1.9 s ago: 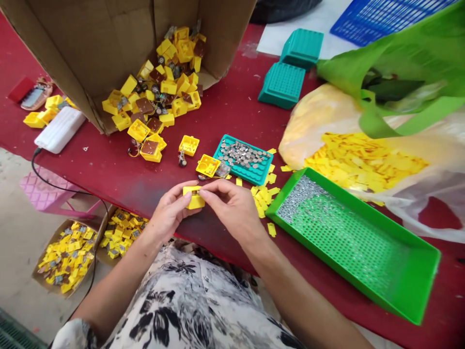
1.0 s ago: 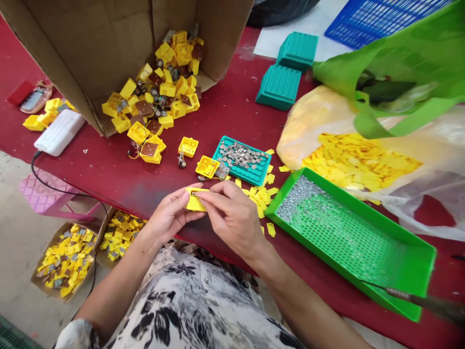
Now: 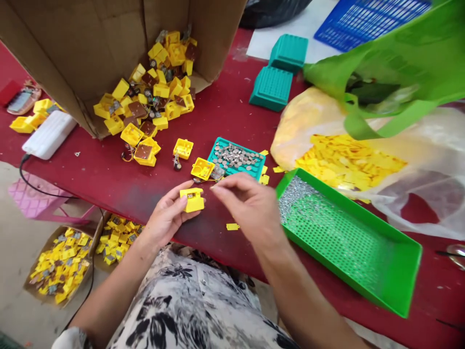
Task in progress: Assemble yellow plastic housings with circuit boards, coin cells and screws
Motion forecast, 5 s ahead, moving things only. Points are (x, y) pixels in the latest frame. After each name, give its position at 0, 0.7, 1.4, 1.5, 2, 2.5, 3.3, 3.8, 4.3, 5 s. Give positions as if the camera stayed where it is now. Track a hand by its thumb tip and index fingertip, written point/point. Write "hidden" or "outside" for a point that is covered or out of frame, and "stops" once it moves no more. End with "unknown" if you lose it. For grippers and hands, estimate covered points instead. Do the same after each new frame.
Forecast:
yellow plastic housing: (193, 200) (193, 200) (190, 206) (188, 205) (196, 207) (203, 210) (205, 212) (202, 211) (199, 209) (200, 212)
small flat yellow battery cover: (232, 227) (232, 227) (232, 227) (232, 227) (232, 227) (232, 227) (232, 227) (232, 227) (229, 213) (203, 207)
left hand: (191, 196)/(194, 184) (195, 200)/(196, 183) (195, 200)/(195, 189) (192, 199)/(192, 189) (202, 202)/(200, 193) (210, 205)/(207, 196) (212, 208)/(208, 199) (209, 207)/(208, 200) (206, 206)/(202, 194) (210, 210)/(207, 199)
right hand: (218, 184)/(217, 187) (197, 197)/(200, 203) (224, 191)/(228, 192) (235, 192)/(236, 194) (237, 229)/(231, 226) (236, 222)/(230, 215) (234, 215)/(228, 211) (242, 215)/(238, 218) (235, 214)/(225, 212) (207, 208)/(208, 212)

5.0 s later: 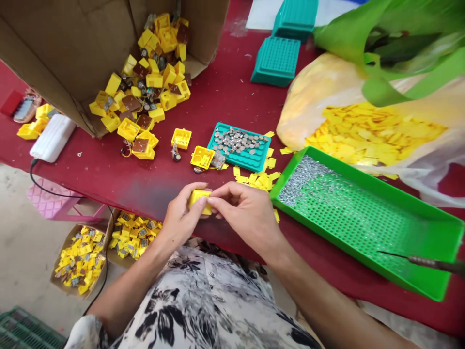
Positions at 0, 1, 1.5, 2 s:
yellow plastic housing: (201, 202) (230, 203) (259, 209) (273, 208)
small flat yellow battery cover: (203, 196) (232, 197) (261, 203) (273, 201)
left hand: (210, 199)/(208, 188) (245, 210)/(230, 190) (278, 214)/(257, 191) (289, 211)/(272, 195)
right hand: (207, 197)/(208, 200) (266, 220)/(277, 209) unknown

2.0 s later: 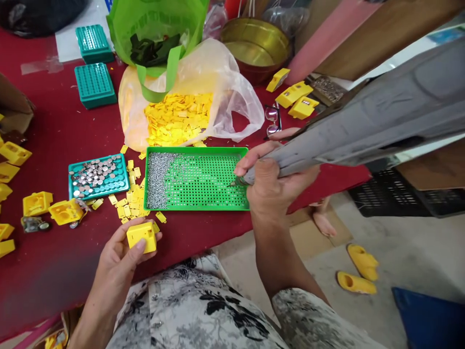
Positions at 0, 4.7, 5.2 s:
yellow plastic housing: (142, 238) (168, 254) (120, 337)
left hand: (147, 236)/(144, 220) (164, 250)/(173, 234) (121, 337)/(138, 319)

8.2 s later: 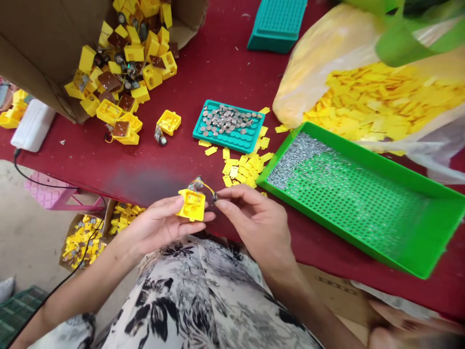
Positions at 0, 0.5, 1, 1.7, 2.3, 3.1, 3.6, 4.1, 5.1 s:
yellow plastic housing: (192, 205) (192, 200) (194, 198) (198, 216) (195, 226) (178, 210) (176, 212) (187, 215) (195, 218)
small circuit board with wired buzzer: (196, 185) (192, 180) (198, 179) (209, 194) (206, 202) (181, 191) (179, 236) (194, 237) (200, 235)
left hand: (187, 200)/(198, 198) (198, 207)/(199, 186) (203, 194)/(200, 184) (213, 222)/(206, 206) (207, 234)/(211, 219) (192, 215)/(189, 196) (188, 215)/(189, 197) (199, 218)/(200, 205) (197, 217)/(210, 203)
right hand: (217, 199)/(215, 198) (203, 205)/(201, 208) (220, 199)/(211, 192) (220, 180)/(209, 200) (190, 181)/(206, 203) (185, 185)/(182, 191) (191, 237)/(180, 241) (206, 238)/(193, 240) (211, 232)/(202, 238)

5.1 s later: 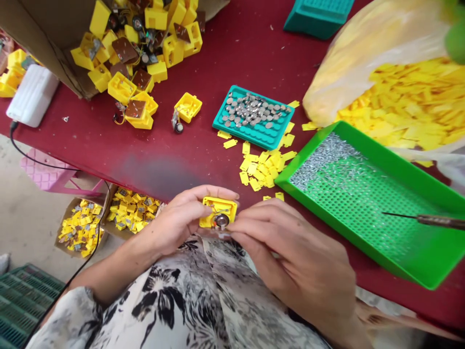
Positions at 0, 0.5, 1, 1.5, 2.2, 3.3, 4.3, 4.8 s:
yellow plastic housing: (219, 212) (216, 214) (218, 212) (219, 211) (221, 212) (225, 210) (236, 227) (236, 231)
small circuit board with wired buzzer: (220, 231) (219, 220) (221, 216) (223, 217) (222, 215) (225, 210) (237, 227) (236, 231)
left hand: (221, 212)/(235, 197) (223, 226)/(227, 196) (228, 232)/(229, 196) (226, 235)/(233, 195) (234, 219)/(236, 192) (229, 211)/(234, 189) (245, 225)/(249, 212) (241, 227)/(246, 214)
right hand: (236, 229)/(228, 235) (233, 210)/(226, 216) (236, 207)/(231, 216) (235, 209)/(230, 216) (233, 205)/(229, 214) (240, 206)/(235, 203) (251, 221)/(246, 224) (247, 222)/(244, 229)

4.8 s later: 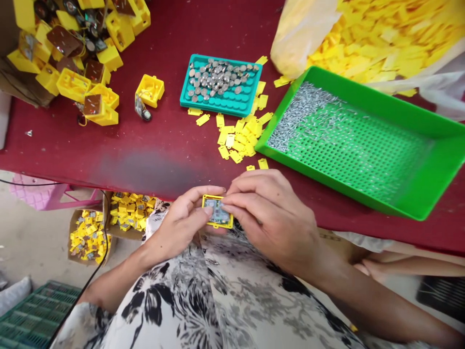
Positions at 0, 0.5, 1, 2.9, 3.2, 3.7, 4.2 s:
yellow plastic housing: (217, 211) (212, 208) (208, 211) (232, 169) (250, 161) (257, 157) (256, 157)
small circuit board with wired buzzer: (217, 211) (213, 208) (208, 211) (233, 171) (250, 161) (258, 159) (256, 158)
left hand: (221, 206)/(226, 192) (215, 203)/(220, 191) (211, 205)/(216, 195) (239, 162)/(238, 152) (258, 151)/(253, 144) (268, 149)/(257, 142) (264, 149)/(255, 142)
right hand: (225, 200)/(224, 207) (223, 197)/(218, 202) (215, 201)/(211, 206) unknown

